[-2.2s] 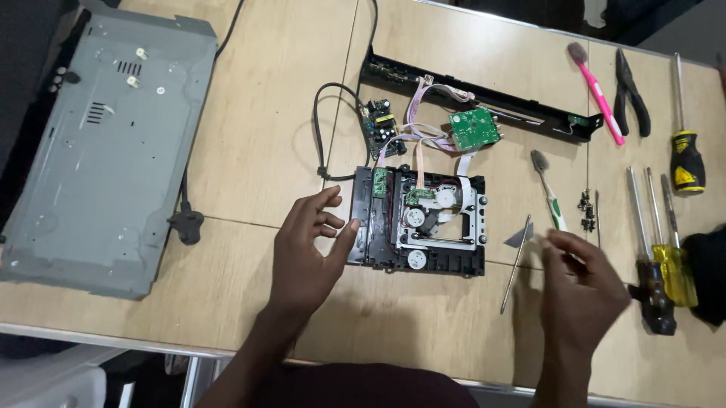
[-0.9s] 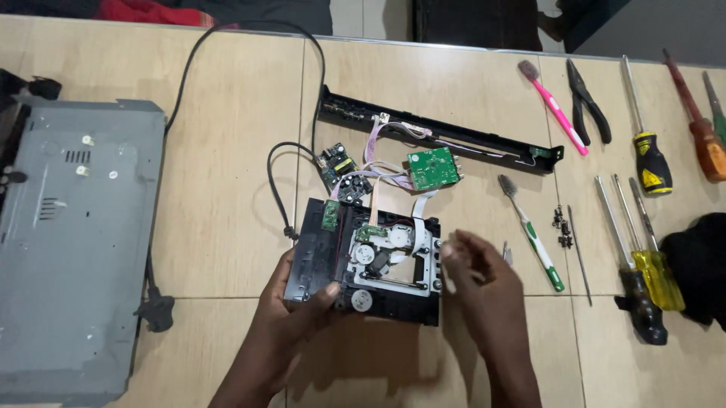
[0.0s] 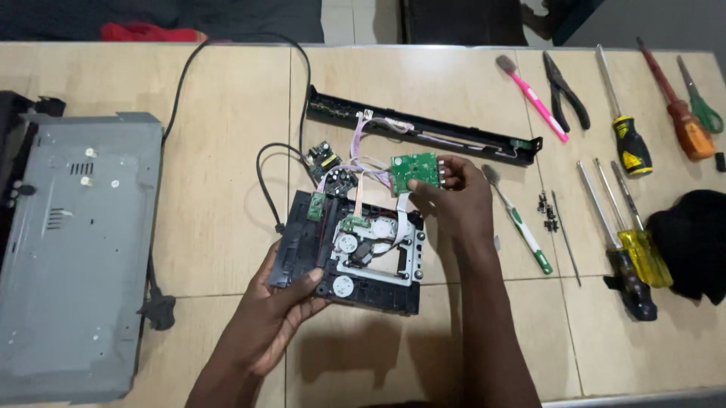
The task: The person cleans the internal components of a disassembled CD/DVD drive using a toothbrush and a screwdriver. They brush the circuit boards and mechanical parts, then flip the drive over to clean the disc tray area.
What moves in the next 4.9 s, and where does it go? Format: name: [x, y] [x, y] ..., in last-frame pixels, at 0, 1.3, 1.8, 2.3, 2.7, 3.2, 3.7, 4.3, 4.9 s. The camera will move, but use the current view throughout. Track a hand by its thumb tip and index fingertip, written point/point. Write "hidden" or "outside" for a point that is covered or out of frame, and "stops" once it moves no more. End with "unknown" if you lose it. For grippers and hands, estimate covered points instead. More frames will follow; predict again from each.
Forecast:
black disc drive mechanism: [349, 253] [331, 220] [318, 191] [312, 179] [299, 175] [310, 167] [346, 177] [378, 209] [376, 202]
green main circuit board with jacks: [416, 173] [393, 167] hidden hidden hidden hidden hidden [305, 230] [305, 230]
long black front panel: [422, 128] [422, 128] [426, 133] [429, 134] [428, 137] [433, 145] [424, 140] stops
left hand: [316, 272]/[307, 235] [272, 237]/[284, 220] [257, 201]/[276, 186] [258, 166]/[269, 172] [262, 142]/[252, 131] [282, 131]/[291, 125] [344, 133]/[346, 143] [416, 160]/[400, 170] [471, 169]/[472, 196]
right hand: [411, 185]/[433, 162] [421, 198]/[420, 176] [385, 224]/[364, 230] [331, 244]/[334, 227] [291, 252]/[287, 237] [370, 250]/[365, 240] [403, 184]/[392, 154] [393, 205]/[370, 214] [416, 226]/[416, 239]

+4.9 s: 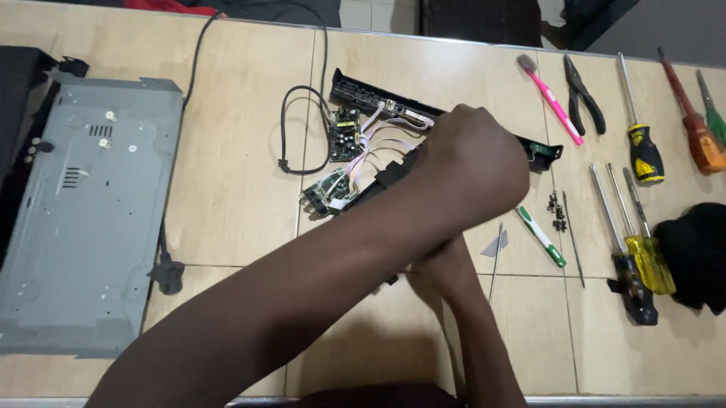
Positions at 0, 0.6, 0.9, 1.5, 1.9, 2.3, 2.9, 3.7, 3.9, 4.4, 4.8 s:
black disc drive mechanism: [391, 187] [395, 224] [395, 237] [393, 245] [405, 240] stops
small round grey piece: hidden hidden hidden hidden hidden [470, 287] [465, 283] [457, 297] [454, 299] [442, 297] [449, 297]
left hand: [492, 158]/[490, 184] [473, 227]/[470, 213] [486, 253]/[455, 214] [467, 247]/[445, 227] [419, 277]/[438, 263] [414, 260]/[423, 252] [403, 284]/[418, 269] [414, 295]/[429, 290] [425, 306]/[425, 294] [430, 306]/[438, 305] [434, 308]/[438, 305]
right hand: [430, 214]/[428, 227] [455, 276]/[456, 275] [484, 290]/[488, 283] [479, 282]/[476, 264] [504, 263]/[512, 266] [468, 292]/[470, 267] [466, 290]/[466, 276] [462, 303]/[466, 285] [456, 307]/[458, 293] [451, 306]/[448, 287] [456, 306]/[449, 288]

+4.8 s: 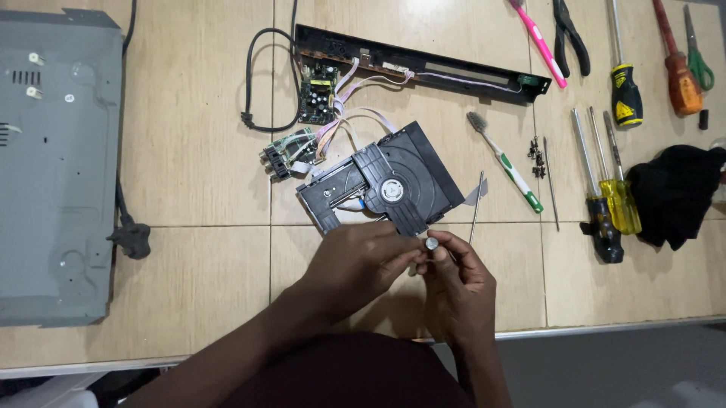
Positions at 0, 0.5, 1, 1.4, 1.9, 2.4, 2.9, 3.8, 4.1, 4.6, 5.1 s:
small round grey piece: [431, 243] [434, 239] [413, 235] hidden hidden hidden hidden hidden hidden hidden hidden
left hand: [416, 254]/[420, 251] [404, 247]/[408, 227] [402, 244]/[407, 232] [399, 244]/[412, 229] [399, 246]/[412, 231] [399, 247]/[414, 230] [398, 248]/[412, 231] [357, 151]/[359, 133] [359, 154]/[360, 138] [359, 146]/[360, 136] [357, 147]/[360, 138]
right hand: [437, 252]/[431, 235] [436, 250]/[439, 232] [417, 244]/[422, 230] [414, 241]/[427, 229] [421, 246]/[427, 232] [426, 239]/[429, 235] [423, 230]/[414, 249] [423, 232]/[417, 247] [421, 232]/[414, 247] [420, 229]/[412, 242] [418, 229]/[421, 241]

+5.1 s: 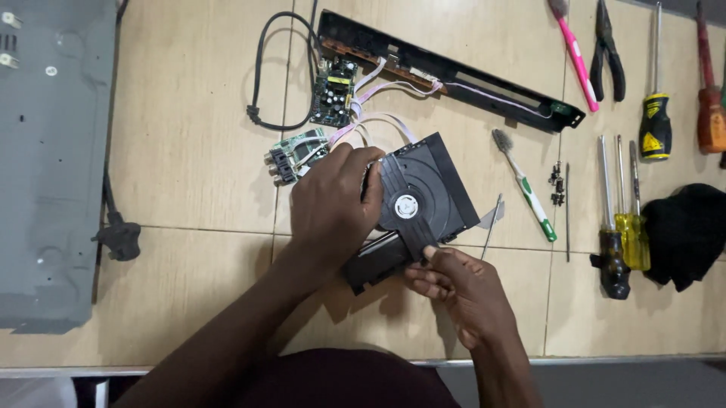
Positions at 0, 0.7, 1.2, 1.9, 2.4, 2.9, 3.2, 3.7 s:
left hand: [376, 165]/[380, 155] [357, 169]/[362, 120] [381, 167]/[368, 157] [380, 166]/[385, 164] [375, 173]/[374, 184] [384, 172]/[382, 165] [371, 165]/[380, 161] [383, 176]/[383, 176]
right hand: [428, 252]/[429, 265] [444, 250]/[418, 263] [451, 310]/[439, 313] [476, 307]/[461, 323] [475, 307]/[460, 326] [471, 320]/[462, 320] [445, 332]/[448, 315] [451, 327]/[448, 314]

